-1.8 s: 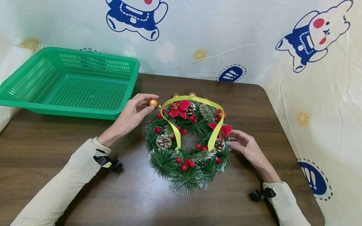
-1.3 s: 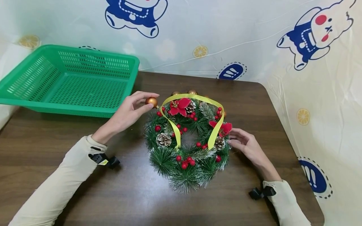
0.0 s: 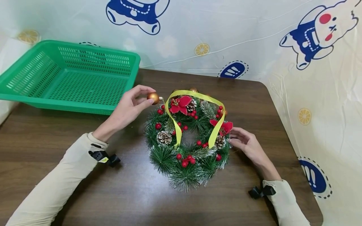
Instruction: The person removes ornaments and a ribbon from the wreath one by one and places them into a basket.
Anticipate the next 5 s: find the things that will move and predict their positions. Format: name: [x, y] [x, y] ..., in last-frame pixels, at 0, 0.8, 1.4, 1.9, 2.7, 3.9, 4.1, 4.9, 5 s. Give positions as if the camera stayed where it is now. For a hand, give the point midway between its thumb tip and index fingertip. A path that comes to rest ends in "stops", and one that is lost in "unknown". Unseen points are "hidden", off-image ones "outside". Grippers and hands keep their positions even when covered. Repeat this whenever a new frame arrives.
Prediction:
small matte gold ball ornament: [153, 98] [134, 82] [109, 67] [104, 67] [122, 74] [114, 77] [116, 82] hidden hidden
left hand: [148, 96] [129, 79] [102, 62] [97, 64] [117, 73] [110, 75] [110, 76] [113, 76] [114, 77]

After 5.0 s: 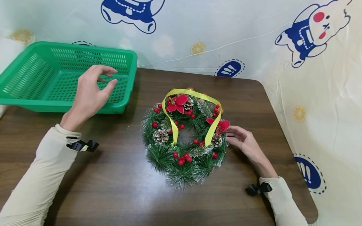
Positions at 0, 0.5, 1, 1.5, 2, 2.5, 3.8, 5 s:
shiny bronze ball ornament: hidden hidden hidden hidden [171, 93] [171, 93] [164, 99] [164, 93]
green Christmas wreath: [185, 136] [185, 136] [185, 136] [188, 134] [190, 135] [190, 142] stops
left hand: [110, 76] [122, 81] [135, 84] [143, 75] [158, 86] [160, 91] [160, 99] [161, 93]

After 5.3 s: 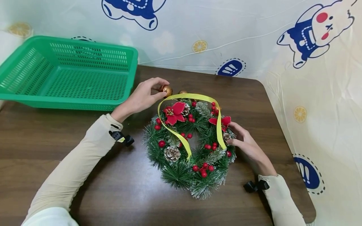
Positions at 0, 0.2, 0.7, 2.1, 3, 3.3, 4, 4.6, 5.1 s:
shiny bronze ball ornament: [166, 90] [166, 90] [165, 87] [156, 77] [139, 60] [129, 56] [117, 55] [117, 73] [120, 79]
left hand: [162, 89] [162, 88] [161, 85] [151, 75] [131, 56] [120, 50] [107, 49] [106, 65] [109, 70]

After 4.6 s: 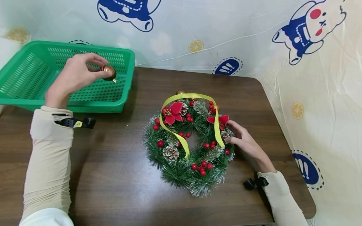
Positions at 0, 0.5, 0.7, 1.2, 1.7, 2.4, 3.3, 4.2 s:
left hand: [102, 67] [106, 72] [106, 71] [111, 65] [130, 65] [165, 76] [171, 85] [173, 92]

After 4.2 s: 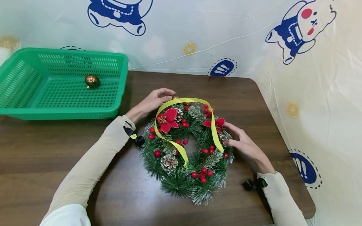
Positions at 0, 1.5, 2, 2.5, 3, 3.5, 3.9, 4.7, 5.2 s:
shiny bronze ball ornament: [175, 99] [173, 100] [172, 99] [172, 98] [172, 96] [171, 95] [171, 93] [165, 92] [166, 87]
left hand: [167, 96] [167, 99] [167, 97] [167, 96] [167, 94] [166, 92] [165, 91] [161, 90] [162, 85]

